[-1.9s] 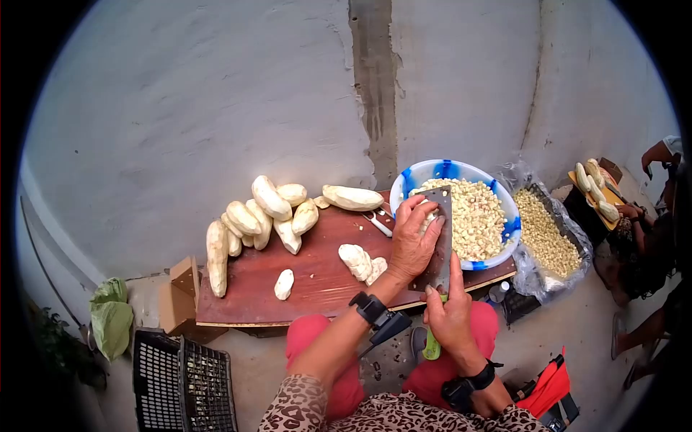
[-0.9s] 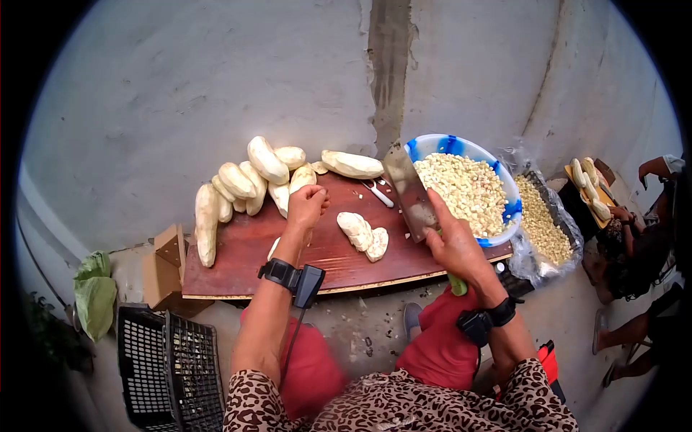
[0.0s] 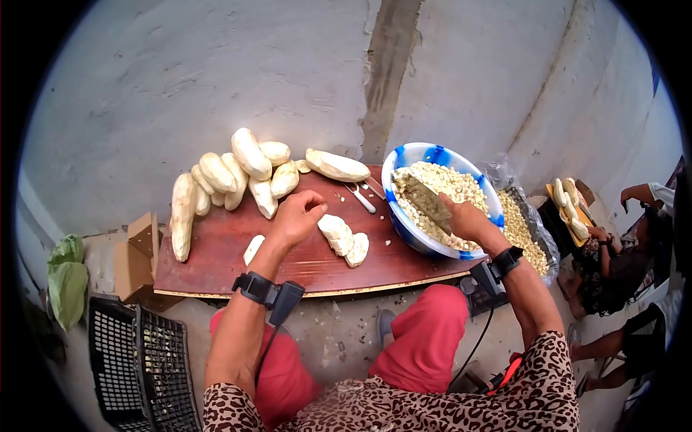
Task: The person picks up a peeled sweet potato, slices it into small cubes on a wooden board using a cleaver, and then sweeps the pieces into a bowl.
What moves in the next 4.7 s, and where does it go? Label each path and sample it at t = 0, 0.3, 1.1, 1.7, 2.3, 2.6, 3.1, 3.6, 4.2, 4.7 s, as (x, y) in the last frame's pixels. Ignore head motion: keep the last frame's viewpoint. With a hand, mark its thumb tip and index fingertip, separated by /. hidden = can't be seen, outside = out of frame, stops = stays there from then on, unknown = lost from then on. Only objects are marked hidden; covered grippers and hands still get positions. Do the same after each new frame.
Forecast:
cleaver with green handle: (428, 204) (466, 207) (453, 206) (468, 191) (452, 183) (454, 231) (469, 220) (457, 254) (494, 260) (462, 278)
left hand: (324, 209)/(322, 206) (318, 215)/(315, 211) (304, 245)/(302, 233) (301, 253)/(299, 240) (300, 254)/(298, 241) (297, 256)/(295, 242) (276, 257)/(276, 245) (271, 257)/(269, 244) (252, 259)/(252, 250) (253, 258)/(253, 247)
right hand: (451, 222)/(443, 194) (483, 222)/(480, 195) (476, 226)/(464, 197) (489, 213)/(478, 190) (469, 203)/(460, 179) (490, 237)/(468, 227) (502, 245)/(502, 238) (481, 300)/(477, 272) (508, 297)/(509, 275) (471, 300)/(466, 305)

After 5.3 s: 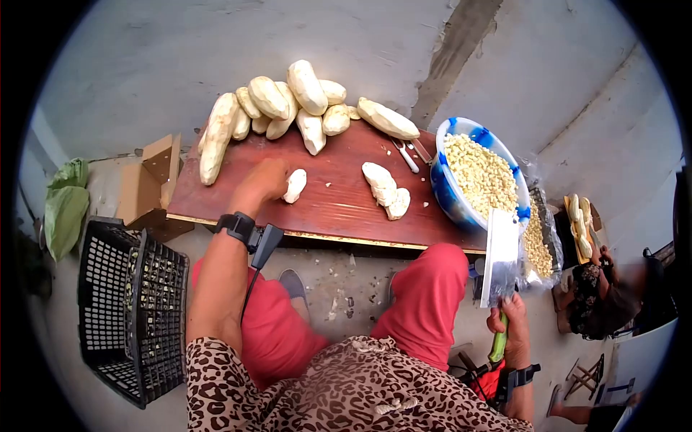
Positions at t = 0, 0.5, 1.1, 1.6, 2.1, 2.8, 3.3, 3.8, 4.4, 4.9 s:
cleaver with green handle: (501, 265) (372, 182) (363, 195) (367, 196) (370, 198) (367, 200) (371, 203) (368, 203) stops
oval sweet potato slice: (295, 186) (296, 186) (302, 181) (337, 199) (330, 202) (328, 203) (339, 205) (346, 207) stops
small sweet potato end piece: hidden hidden hidden hidden (319, 192) (302, 183) stops
left hand: (283, 184)/(284, 173) (292, 186)/(282, 178) (296, 191)/(290, 175) (333, 217)/(333, 190) (321, 197)/(312, 184) (294, 179)/(285, 172) (334, 210)/(328, 207) (338, 213)/(333, 208) (329, 187)/(331, 182) (337, 199)/(333, 193)
right hand: (506, 298)/(501, 299) (382, 210)/(380, 209) (373, 223)/(381, 219) (377, 227)/(385, 222) (382, 232)/(389, 227) (383, 234)/(389, 231) (389, 237)/(393, 236) (384, 241)/(392, 236) stops

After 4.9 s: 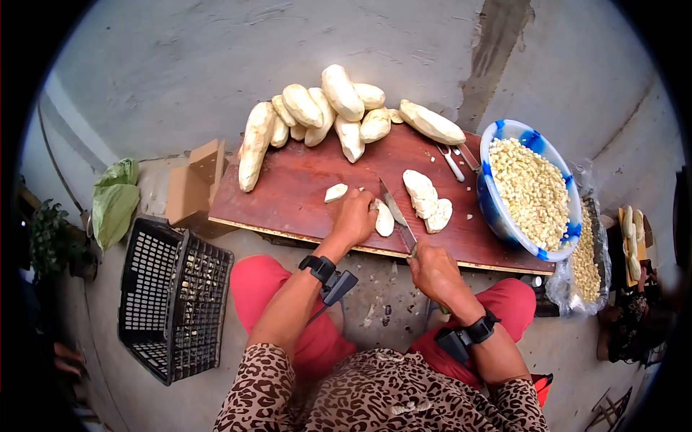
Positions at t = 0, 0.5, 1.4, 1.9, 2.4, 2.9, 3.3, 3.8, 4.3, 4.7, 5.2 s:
cleaver with green handle: (398, 218) (397, 221) (391, 218) (382, 204) (386, 212) (378, 198) (383, 199) (380, 205) (383, 198) (379, 204) (377, 202)
left hand: (373, 210)/(370, 203) (379, 231)/(379, 211) (379, 232)/(382, 213) (379, 233)/(381, 213) (379, 233)/(378, 213) (379, 233)/(380, 213) (375, 229)/(374, 208) (375, 230)/(377, 214) (373, 227)/(372, 209) stops
right hand: (413, 259)/(421, 254) (413, 260)/(421, 255) (420, 273)/(411, 224) (411, 260)/(400, 217) (412, 267)/(406, 221) (402, 264)/(394, 216) (405, 258)/(402, 215) (403, 271)/(398, 222) (403, 254)/(402, 210) (403, 268)/(398, 221) (397, 258)/(397, 214)

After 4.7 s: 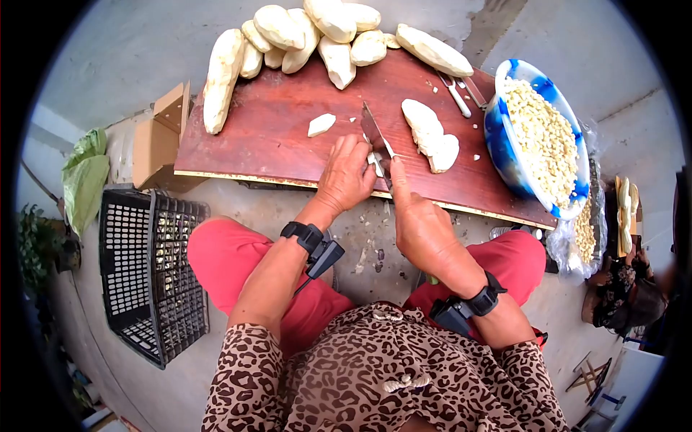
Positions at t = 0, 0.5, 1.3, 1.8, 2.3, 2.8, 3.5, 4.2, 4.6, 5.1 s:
cleaver with green handle: (378, 138) (376, 135) (363, 132) (412, 134) (418, 132) (404, 142) (398, 140) (401, 131) (385, 132) (398, 128)
oval sweet potato slice: (375, 161) (374, 158) (382, 152) (382, 157) (395, 158) (392, 159) stops
left hand: (370, 163)/(369, 150) (368, 162)/(367, 149) (366, 164)/(364, 153) (359, 159)/(386, 133) (383, 171)/(384, 148) (385, 173)/(382, 156) (386, 172)/(381, 156) (385, 174)/(383, 153) stops
right hand: (408, 217)/(403, 160) (400, 204)/(402, 150) (398, 209)/(390, 154) (428, 193)/(441, 138) (436, 193)/(440, 141) (429, 209)/(426, 152) (424, 203)/(422, 154) (424, 203)/(425, 148) (414, 208)/(406, 154) (418, 195)/(425, 144)

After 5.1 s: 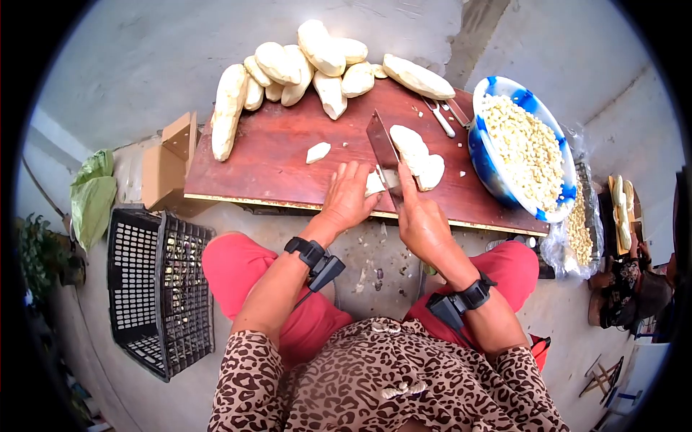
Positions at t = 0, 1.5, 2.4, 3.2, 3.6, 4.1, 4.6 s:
cleaver with green handle: (384, 151) (362, 154) (358, 156) (353, 162) (371, 163) (350, 163) (384, 161)
oval sweet potato slice: (379, 181) (381, 179) (382, 178) (383, 180) (360, 189) (385, 183) (365, 184)
left hand: (375, 194)/(370, 172) (368, 195)/(367, 177) (363, 197)/(363, 179) (358, 198)/(359, 184) (354, 197)/(354, 184) (354, 197)/(354, 187) (358, 188)/(360, 175)
right hand: (405, 210)/(408, 164) (395, 215)/(385, 169) (389, 217)/(379, 170) (387, 220)/(374, 174) (396, 216)/(393, 169) (385, 223)/(374, 176) (398, 202)/(410, 154)

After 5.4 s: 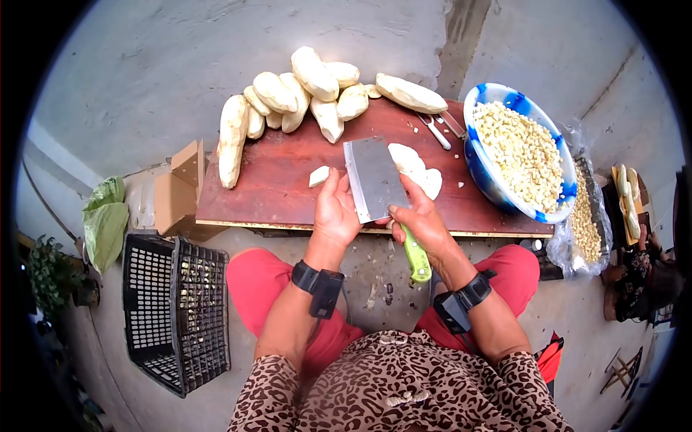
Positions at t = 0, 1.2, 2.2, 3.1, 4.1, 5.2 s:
cleaver with green handle: (377, 186) (428, 255) (387, 228) (510, 182) (549, 167) (446, 173)
oval sweet potato slice: hidden (386, 207) (381, 196) (506, 136) hidden hidden
left hand: (332, 167)/(363, 165) (378, 188)/(370, 176) (391, 202)/(382, 182) (510, 141)/(508, 123) (486, 146)/(494, 135) (319, 167)/(318, 152)
right hand: (391, 211)/(398, 177) (432, 292)/(451, 254) (376, 255)/(403, 224) (491, 232)/(531, 188) (539, 196)/(564, 184) (451, 200)/(450, 190)

